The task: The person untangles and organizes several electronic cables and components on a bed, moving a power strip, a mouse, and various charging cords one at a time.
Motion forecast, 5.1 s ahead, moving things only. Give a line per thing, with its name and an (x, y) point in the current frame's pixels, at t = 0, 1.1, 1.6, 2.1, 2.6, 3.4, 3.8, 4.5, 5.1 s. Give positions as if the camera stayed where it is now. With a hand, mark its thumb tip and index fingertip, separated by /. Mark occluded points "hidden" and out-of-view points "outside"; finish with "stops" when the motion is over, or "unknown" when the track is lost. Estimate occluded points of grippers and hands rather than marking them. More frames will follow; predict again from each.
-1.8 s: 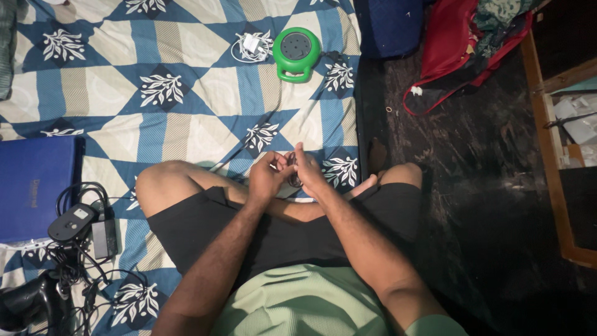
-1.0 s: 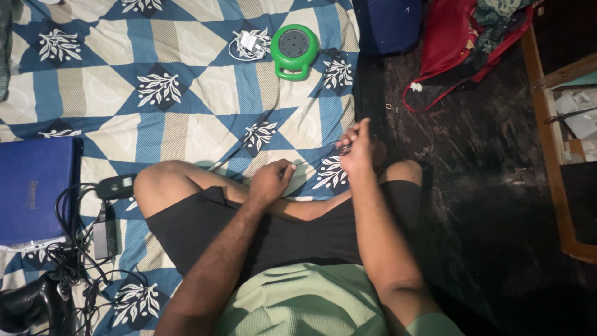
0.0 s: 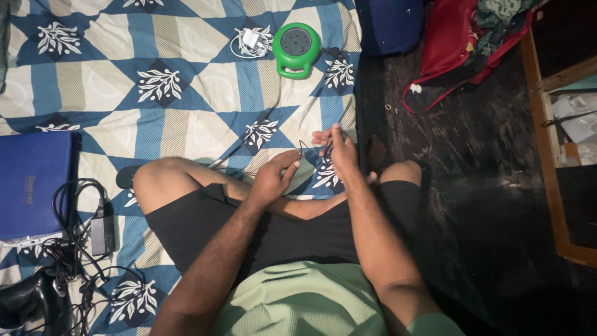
black wired mouse: (127, 177) (128, 177) (128, 176) (178, 155) (181, 154) (182, 154) (203, 156) (230, 159) (235, 160)
left hand: (298, 164)/(301, 156) (297, 161)/(296, 161) (300, 168)/(296, 165) (297, 169)/(294, 169) (298, 170)/(297, 169) (297, 169)/(294, 169) (301, 172)/(301, 170) (295, 161)/(298, 159) (295, 160)/(302, 152)
right hand: (337, 125)/(325, 134) (305, 139)/(288, 148) (300, 142)/(298, 143) (374, 120)/(361, 118) (352, 121)/(341, 120) (339, 123)/(328, 130) (383, 117)/(370, 123) (346, 122)/(335, 132) (308, 139)/(299, 146)

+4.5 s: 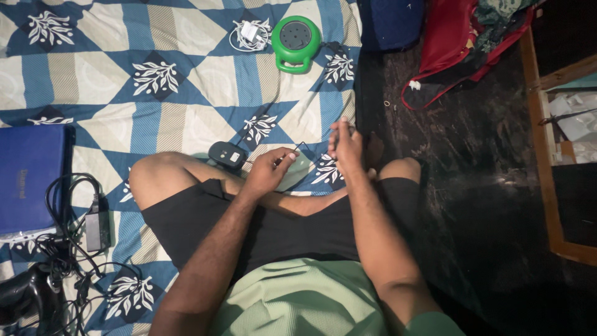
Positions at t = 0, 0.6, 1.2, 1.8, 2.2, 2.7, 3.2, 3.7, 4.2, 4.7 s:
black wired mouse: (228, 155) (233, 156) (234, 156) (233, 157) (234, 156) (235, 157) (236, 158) (248, 160) (277, 165) (288, 154)
left hand: (293, 157)/(296, 155) (293, 156)/(301, 149) (288, 150)/(289, 147) (284, 150)/(283, 150) (297, 167)/(296, 146) (308, 181)/(293, 142) (304, 176)/(291, 142) (298, 176)/(294, 156) (283, 181)/(283, 150) (299, 164)/(286, 142)
right hand: (344, 118)/(333, 128) (306, 136)/(297, 142) (325, 129)/(302, 142) (290, 145)/(287, 145) (295, 141)/(294, 148) (309, 133)/(304, 140) (301, 138)/(298, 143) (321, 127)/(315, 132) (350, 119)/(342, 122) (316, 130)/(310, 133)

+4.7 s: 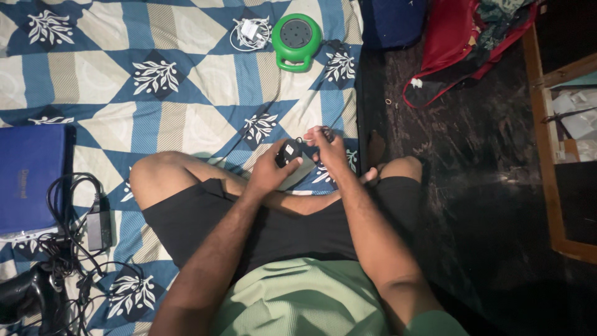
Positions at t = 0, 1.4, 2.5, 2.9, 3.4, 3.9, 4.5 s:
black wired mouse: (288, 153) (281, 149) (242, 105) (215, 68) (214, 51) (204, 46) (204, 46)
left hand: (299, 162)/(286, 140) (300, 157)/(295, 153) (227, 103)/(237, 108) (197, 64)/(207, 69) (199, 56)/(206, 67) (228, 92)/(229, 101) (131, 237)/(118, 236)
right hand: (316, 129)/(310, 131) (284, 164)/(298, 117) (290, 148)/(307, 124) (286, 149)/(300, 129) (289, 149)/(303, 129) (291, 149)/(305, 129) (287, 142)/(297, 126)

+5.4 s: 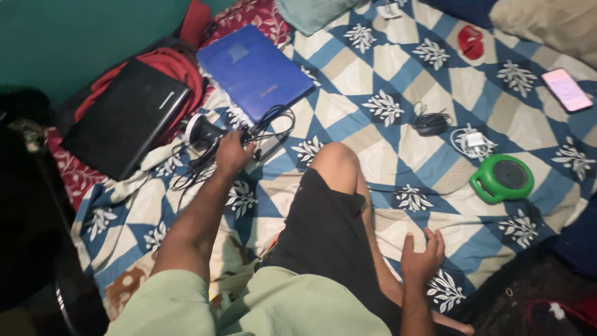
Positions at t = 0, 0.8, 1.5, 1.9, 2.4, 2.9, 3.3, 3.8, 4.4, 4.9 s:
black laptop power adapter with cables: (266, 147) (275, 146) (294, 100) (405, 203) (417, 240) (419, 234) (431, 240) (432, 240) (433, 239) (419, 240)
left hand: (254, 145)/(240, 134) (276, 165)/(258, 139) (289, 108)/(296, 102) (398, 202)/(414, 197) (406, 235)/(413, 234) (427, 237)/(428, 215) (434, 257)/(441, 232) (432, 256)/(440, 232) (437, 251)/(432, 246) (431, 235)/(430, 232)
right hand: (409, 236)/(425, 230) (410, 236)/(424, 231) (416, 243)/(432, 239) (427, 252)/(435, 243) (445, 266)/(454, 266) (438, 268)/(444, 258) (424, 263)/(442, 254) (421, 263)/(440, 256) (431, 261)/(448, 255) (429, 271)/(432, 254)

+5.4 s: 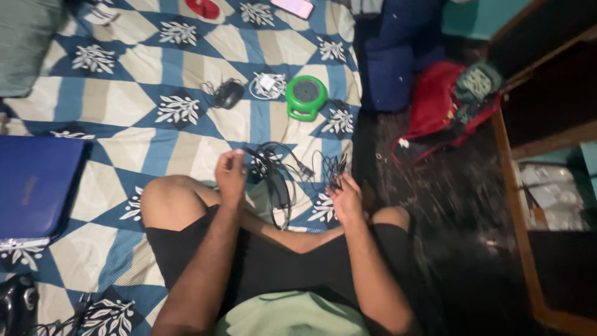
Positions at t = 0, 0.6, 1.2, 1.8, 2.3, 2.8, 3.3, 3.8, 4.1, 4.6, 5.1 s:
black laptop power adapter with cables: (278, 187) (277, 184) (285, 186) (283, 182) (282, 180) (282, 179) (283, 181) (286, 180) (282, 176) stops
left hand: (240, 153)/(241, 155) (216, 154)/(203, 149) (293, 183)/(290, 177) (289, 185)/(294, 174) (303, 204)/(310, 199) (299, 188)/(297, 177) (286, 176)/(287, 175) (296, 183)/(291, 167) (301, 195)/(304, 180) (301, 187)/(296, 176) (298, 185)/(295, 181)
right hand: (341, 179)/(339, 173) (363, 178)/(363, 175) (304, 192)/(305, 189) (324, 181)/(322, 182) (336, 179)/(335, 181) (323, 181)/(319, 182) (305, 189)/(302, 181) (310, 186)/(310, 180) (307, 193)/(308, 186) (310, 185)/(309, 175) (305, 190)/(308, 175)

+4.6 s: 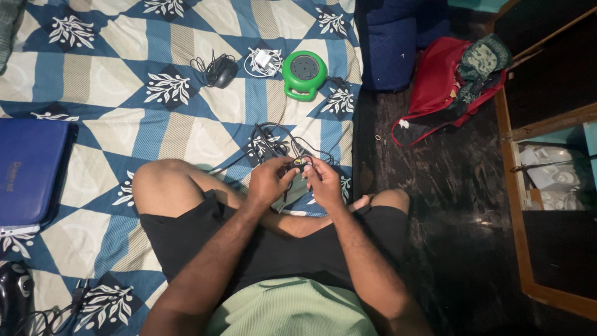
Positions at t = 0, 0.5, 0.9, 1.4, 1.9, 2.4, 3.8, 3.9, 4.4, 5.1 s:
black laptop power adapter with cables: (278, 159) (277, 156) (270, 154) (277, 155) (274, 156) (274, 155) (269, 156) (271, 155) (262, 163) (264, 158)
left hand: (297, 171)/(291, 159) (294, 168)/(290, 164) (291, 165)/(289, 166) (299, 184)/(300, 160) (301, 184)/(300, 170) (293, 167)/(299, 161) (293, 186)/(299, 162) (295, 185)/(299, 163) (289, 174)/(293, 160) (275, 161)/(277, 154)
right hand: (307, 168)/(305, 157) (301, 173)/(304, 158) (295, 176)/(297, 161) (306, 179)/(297, 172) (304, 177)/(306, 164) (308, 173)/(310, 163) (298, 179)/(301, 171) (298, 178)/(303, 171) (285, 177)/(286, 148) (279, 164)/(281, 145)

